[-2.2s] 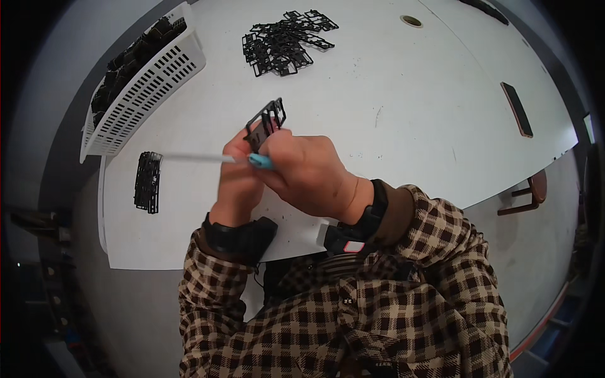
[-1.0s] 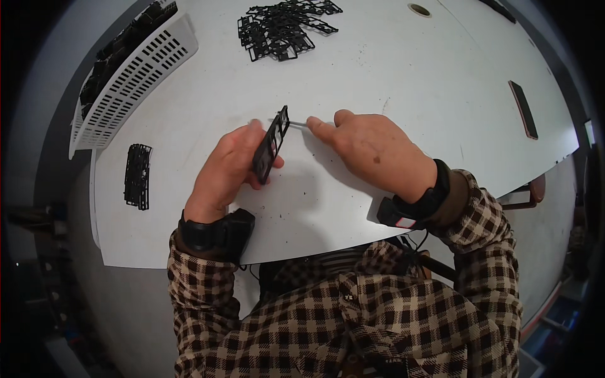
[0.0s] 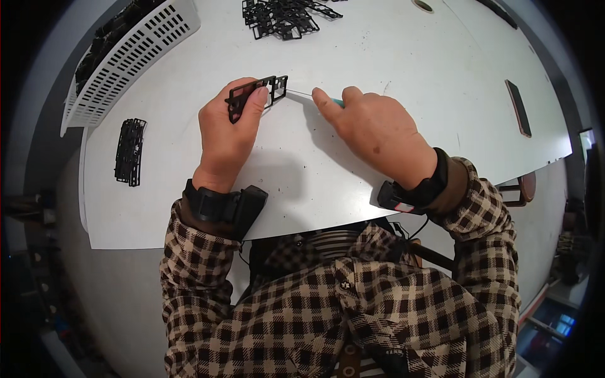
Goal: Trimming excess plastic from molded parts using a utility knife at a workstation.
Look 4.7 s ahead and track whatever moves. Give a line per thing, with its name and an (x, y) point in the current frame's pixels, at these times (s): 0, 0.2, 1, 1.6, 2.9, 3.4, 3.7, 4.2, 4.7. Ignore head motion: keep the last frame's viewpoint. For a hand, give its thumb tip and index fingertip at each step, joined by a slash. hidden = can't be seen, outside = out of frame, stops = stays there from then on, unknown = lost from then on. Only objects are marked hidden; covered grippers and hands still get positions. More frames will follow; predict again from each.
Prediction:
knife with turquoise handle: (314, 96) (318, 100) (311, 111) (320, 108) (338, 36) (339, 53) (346, 52) (341, 59) (340, 59)
black molded plastic frame: (258, 95) (260, 95) (264, 97) (266, 98) (229, 87) (268, 94) (293, 99) (288, 94) (270, 89)
right hand: (354, 119)/(322, 91) (353, 125)/(323, 98) (348, 130)/(323, 104) (352, 123)/(342, 115) (308, 59)/(308, 61) (320, 76)/(315, 67) (326, 69)/(325, 60) (320, 71)/(322, 63) (324, 68)/(315, 64)

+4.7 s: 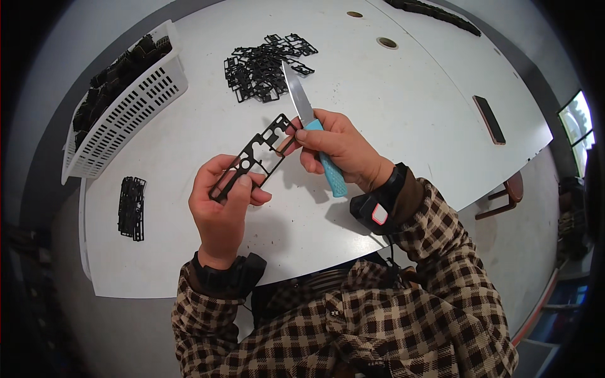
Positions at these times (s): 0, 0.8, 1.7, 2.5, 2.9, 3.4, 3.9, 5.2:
knife with turquoise handle: (311, 123) (309, 131) (316, 123) (317, 121) (321, 107) (296, 128) (292, 126) (323, 108)
black molded plastic frame: (255, 157) (269, 167) (254, 154) (246, 152) (237, 149) (217, 147) (221, 145) hidden
left hand: (241, 177)/(235, 159) (265, 186)/(259, 169) (242, 172)/(242, 159) (237, 176)/(235, 162) (226, 174)/(223, 161) (209, 163)/(207, 157) (214, 163)/(213, 156) (230, 99)/(232, 96)
right hand: (298, 133)/(290, 129) (293, 140)/(292, 140) (303, 131)/(291, 128) (307, 117)/(299, 117) (323, 112)/(310, 104) (326, 143)/(303, 119) (322, 153)/(295, 126) (325, 114)/(316, 112)

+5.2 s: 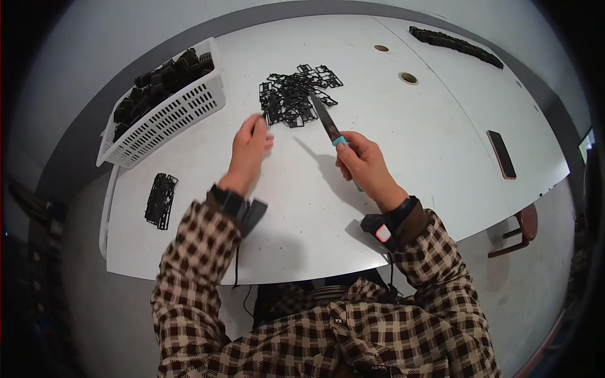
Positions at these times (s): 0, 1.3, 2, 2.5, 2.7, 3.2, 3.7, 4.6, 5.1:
knife with turquoise handle: (337, 138) (352, 125) (337, 134) (339, 138) (341, 141) (321, 163) (310, 177) (277, 194) (285, 191)
right hand: (338, 143)/(332, 141) (353, 135)/(350, 133) (334, 141)/(331, 145) (339, 146)/(333, 146) (344, 148)/(335, 148) (327, 169)/(314, 169) (310, 192)/(302, 185) (262, 204)/(267, 199) (272, 202)/(274, 193)

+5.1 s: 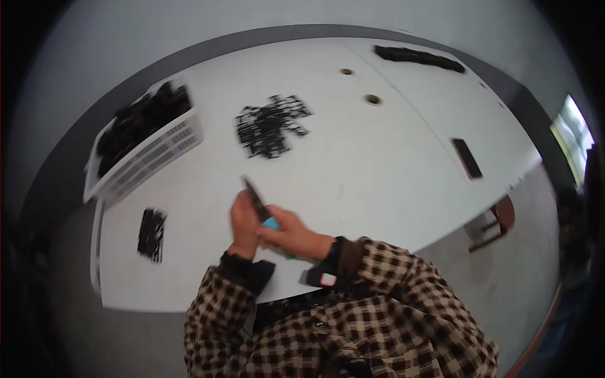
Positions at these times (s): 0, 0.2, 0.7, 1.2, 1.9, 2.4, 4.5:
knife with turquoise handle: (268, 219) (268, 219) (283, 200) (280, 202) (307, 169) (305, 176) (286, 198)
black molded plastic frame: hidden hidden (154, 238) (152, 224) (273, 203) (272, 202) (249, 194)
left hand: (245, 193)/(257, 201) (251, 194)/(261, 199) (194, 208)/(186, 203) (158, 230)/(147, 221) (268, 197)/(273, 203) (252, 198)/(262, 197) (246, 196)/(254, 202)
right hand: (257, 230)/(257, 222) (260, 235)/(259, 228) (271, 209)/(275, 206) (269, 212)/(273, 209) (294, 173)/(290, 172) (294, 176)/(294, 180) (273, 203)/(276, 209)

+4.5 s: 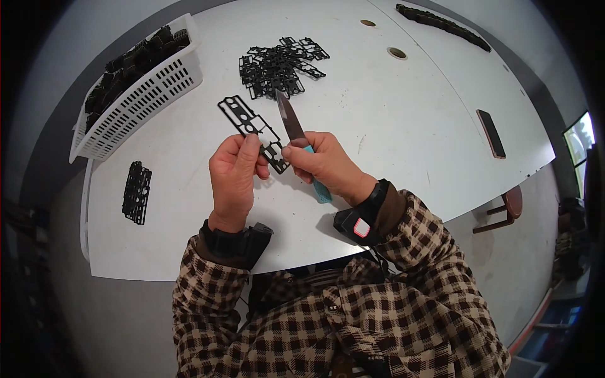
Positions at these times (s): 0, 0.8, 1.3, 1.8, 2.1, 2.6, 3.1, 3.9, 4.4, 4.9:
knife with turquoise handle: (302, 144) (301, 144) (305, 143) (304, 147) (299, 152) (298, 153) (312, 137) (346, 128) (358, 128) (368, 181)
black molded plastic frame: (255, 133) (268, 118) (278, 121) (272, 122) (266, 130) (260, 132) (278, 135) (314, 162) (294, 163) (276, 212)
left hand: (251, 137)/(260, 146) (268, 149)/(266, 130) (279, 159)/(276, 137) (271, 155)/(269, 137) (261, 146)/(262, 134) (257, 144)/(255, 133) (268, 147)/(269, 133) (263, 146)/(254, 144) (296, 154)/(286, 140) (250, 213)/(236, 207)
right hand: (285, 149)/(287, 156) (284, 148)/(283, 152) (287, 148)/(286, 152) (284, 154)/(287, 155) (279, 161)/(281, 162) (278, 162)/(281, 163) (292, 141)/(289, 146) (324, 124)/(321, 127) (343, 121)/(337, 120) (367, 178)/(351, 167)

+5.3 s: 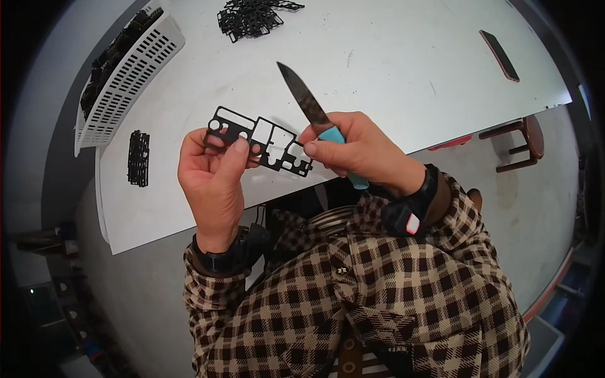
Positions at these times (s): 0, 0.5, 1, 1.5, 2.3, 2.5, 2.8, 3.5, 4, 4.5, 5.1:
knife with turquoise handle: (325, 129) (325, 126) (322, 136) (347, 112) (309, 164) (307, 167) (306, 163) (293, 170) (283, 171) (276, 164) (304, 162)
black molded plastic frame: (261, 142) (274, 159) (290, 136) (258, 144) (248, 159) (250, 161) (243, 157) (253, 152) (251, 158) (246, 159) (247, 161)
left hand: (238, 141)/(221, 138) (267, 164)/(255, 149) (289, 165)/(276, 141) (249, 152)/(236, 144) (237, 157)/(221, 143) (242, 149)/(226, 140) (223, 146)/(216, 138) (243, 145)/(227, 145) (243, 153)/(230, 154) (238, 148)/(226, 149) (235, 155)/(225, 154)
right hand: (310, 140)/(308, 145) (306, 137)/(302, 140) (299, 152)/(299, 143) (330, 124)/(320, 105) (358, 187)/(321, 161) (358, 190)/(320, 167) (353, 180)/(333, 164) (350, 186)/(343, 175) (339, 200)/(330, 183) (327, 192)/(320, 183) (358, 171)/(357, 166)

